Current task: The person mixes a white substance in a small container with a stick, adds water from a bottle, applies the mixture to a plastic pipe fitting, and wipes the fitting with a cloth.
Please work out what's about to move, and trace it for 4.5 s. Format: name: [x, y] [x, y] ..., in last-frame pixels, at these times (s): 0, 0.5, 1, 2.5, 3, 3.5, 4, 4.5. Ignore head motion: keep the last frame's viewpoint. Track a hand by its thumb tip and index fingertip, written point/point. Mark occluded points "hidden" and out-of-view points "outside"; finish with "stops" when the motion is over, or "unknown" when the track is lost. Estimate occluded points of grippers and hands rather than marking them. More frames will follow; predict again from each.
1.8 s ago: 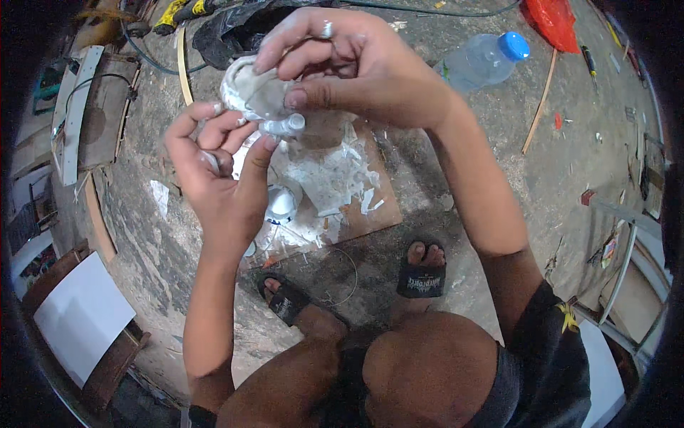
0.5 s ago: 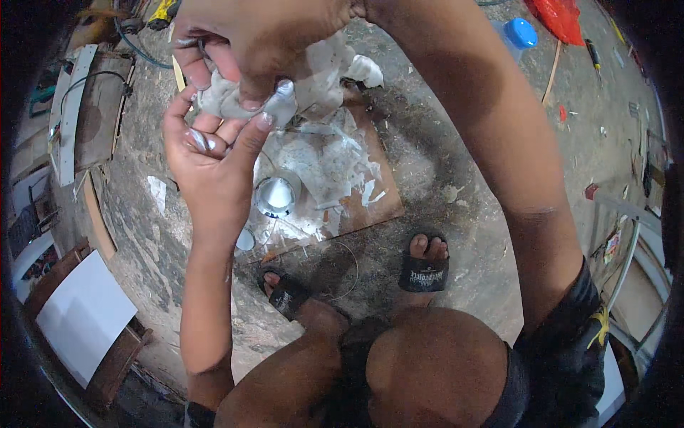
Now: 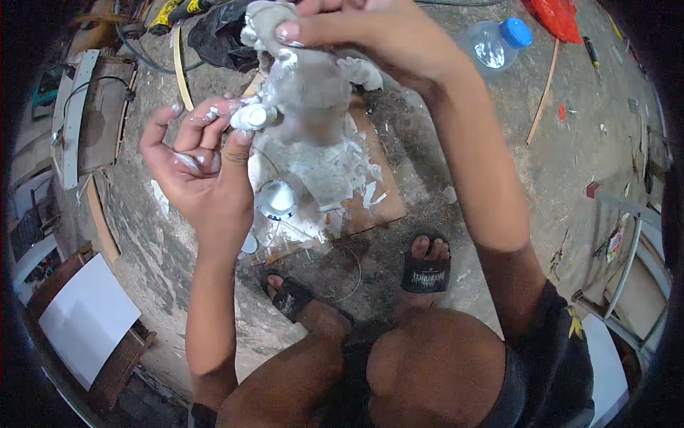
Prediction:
small white-coated plastic bottle-shaped fitting: [253, 116] [246, 115] [246, 115] [210, 95] [216, 95] [226, 102] [209, 91] [225, 96]
stained off-white cloth: [305, 80] [272, 79] [288, 72] [249, 86] [259, 98] [304, 104] [267, 96] [276, 123]
left hand: [248, 124]/[180, 105] [243, 125]/[184, 110] [240, 128]/[183, 115] [225, 118]/[193, 104] [231, 120]/[193, 106] [223, 117]/[194, 92] [222, 117]/[187, 98] [233, 121]/[186, 103]
right hand: [283, 39]/[279, 7] [275, 78]/[284, 26] [303, 68]/[295, 17] [255, 111]/[261, 57] [252, 114]/[252, 53] [306, 24]/outside [282, 101]/[285, 20] [278, 127]/[282, 79]

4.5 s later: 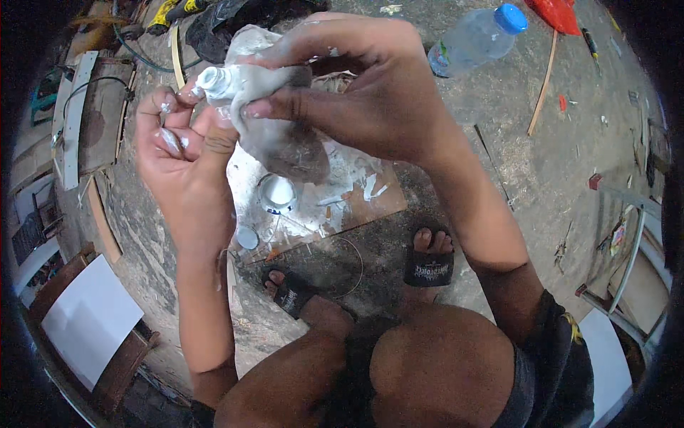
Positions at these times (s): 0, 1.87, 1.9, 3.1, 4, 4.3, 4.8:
small white-coated plastic bottle-shaped fitting: [221, 83] [222, 103] [222, 103] [235, 204] [242, 140] [228, 114] [218, 130]
stained off-white cloth: [273, 107] [267, 96] [267, 96] [314, 88] [310, 102] [278, 102] [254, 96]
left hand: [230, 108]/[183, 92] [221, 121]/[160, 130] [221, 121]/[160, 130] [231, 187]/[143, 195] [237, 154]/[183, 156] [231, 144]/[174, 148] [222, 157]/[158, 169]
right hand: [274, 111]/[278, 63] [271, 118]/[285, 79] [272, 116]/[286, 78] [344, 173]/[347, 107] [317, 146]/[316, 102] [280, 151]/[289, 97] [264, 152]/[256, 95]

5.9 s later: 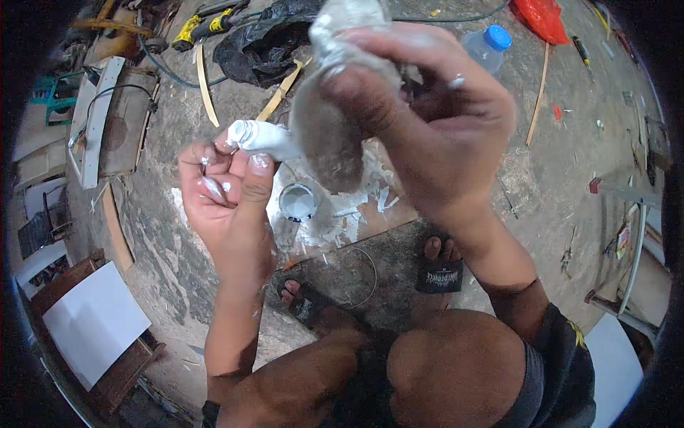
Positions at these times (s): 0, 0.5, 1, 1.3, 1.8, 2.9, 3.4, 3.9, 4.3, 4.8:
small white-coated plastic bottle-shaped fitting: [263, 139] [264, 134] [292, 161] [294, 156] [288, 161] [290, 152] [303, 156] [304, 141] [297, 137] [280, 141]
stained off-white cloth: [333, 102] [303, 113] [304, 126] [317, 120] [313, 134] [352, 115] [339, 106] [341, 76] [295, 90] [274, 105]
left hand: [267, 159]/[221, 153] [267, 158]/[212, 161] [281, 180]/[216, 168] [285, 175]/[220, 159] [292, 170]/[229, 153] [280, 164]/[229, 168] [295, 168]/[241, 162] [300, 159]/[252, 141] [300, 149]/[257, 135] [294, 146]/[246, 135]
right hand: [351, 79]/[363, 38] [303, 145]/[304, 83] [320, 172]/[302, 127] [334, 167]/[307, 114] [329, 162]/[315, 123] [351, 104]/[347, 66] [353, 126]/[339, 86] [347, 34]/[362, 9] [298, 86]/[301, 35] [294, 123]/[281, 94]

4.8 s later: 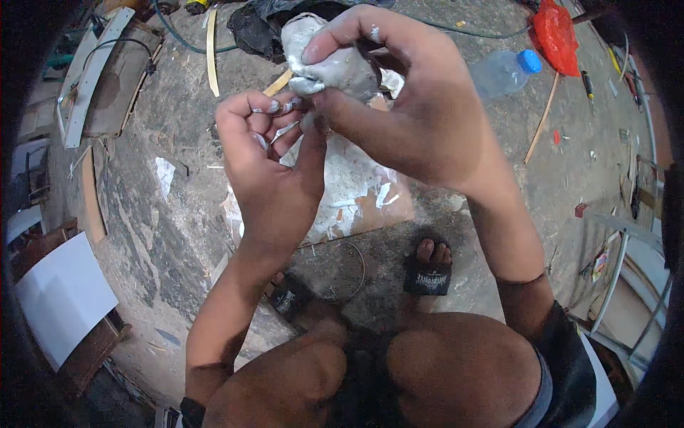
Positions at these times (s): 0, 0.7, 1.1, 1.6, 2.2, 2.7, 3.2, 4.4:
small white-coated plastic bottle-shaped fitting: [312, 112] [321, 116] hidden hidden hidden [337, 109] [264, 122] [212, 175]
stained off-white cloth: [333, 66] [315, 66] [308, 76] [303, 79] [301, 83] [328, 38] [366, 52] [353, 100]
left hand: [325, 121]/[274, 98] [318, 117]/[266, 100] [322, 123]/[267, 104] [321, 127]/[264, 103] [312, 128]/[251, 106] [314, 131]/[262, 103] [262, 141]/[215, 90] [211, 186]/[187, 164]
right hand: [349, 92]/[349, 56] [295, 83]/[317, 80] [329, 81]/[320, 52] [333, 94]/[332, 72] [324, 105]/[323, 73] [345, 48]/[325, 31] [416, 14]/[418, 6] [367, 107]/[375, 89]

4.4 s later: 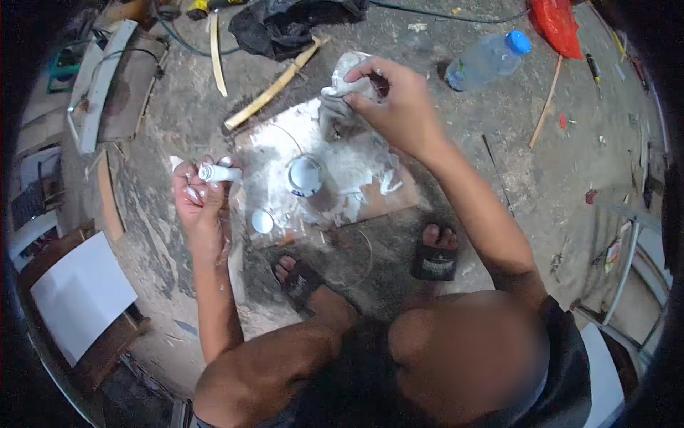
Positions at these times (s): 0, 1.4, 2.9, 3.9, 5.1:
small white-coated plastic bottle-shaped fitting: [219, 173] [271, 197] [272, 199] [267, 191] [269, 185]
stained off-white cloth: [347, 94] [349, 110] stops
flat white-coated mixing stick: [347, 190] [337, 190] hidden [270, 178] [243, 183]
left hand: [218, 183]/[197, 165] [268, 203]/[250, 197] [270, 204]/[254, 202] [266, 198]/[247, 195] [268, 193]/[247, 190]
right hand: [357, 101]/[363, 83] [374, 196]/[374, 188] [308, 181]/[315, 174] [324, 158]/[323, 161] [303, 162]/[303, 162]

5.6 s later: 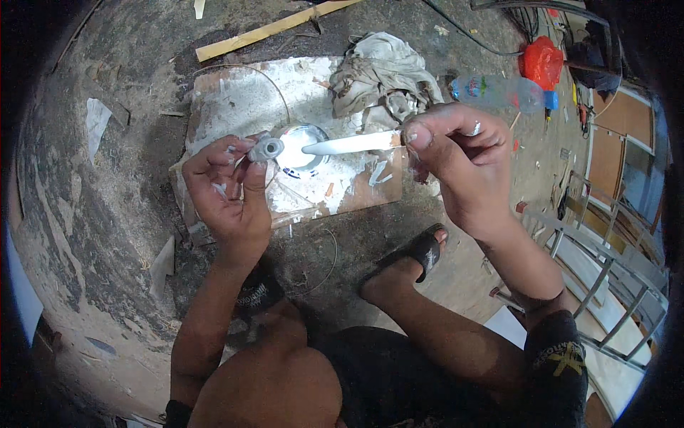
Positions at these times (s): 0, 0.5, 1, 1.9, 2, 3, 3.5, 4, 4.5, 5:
small white-coated plastic bottle-shaped fitting: [266, 150] [281, 156] [283, 159] stops
flat white-coated mixing stick: [353, 143] [331, 167] [326, 173] [333, 170] [333, 170] [334, 173] [336, 172] stops
left hand: [259, 164]/[225, 152] [273, 168]/[245, 153] [274, 171]/[242, 156] stops
right hand: [410, 139]/[407, 139] [395, 159]/[394, 155] [394, 162]/[396, 163] [394, 167]/[400, 162] [395, 167]/[400, 162] [409, 178]/[408, 165] [410, 178]/[408, 160] [399, 174]/[397, 160] stops

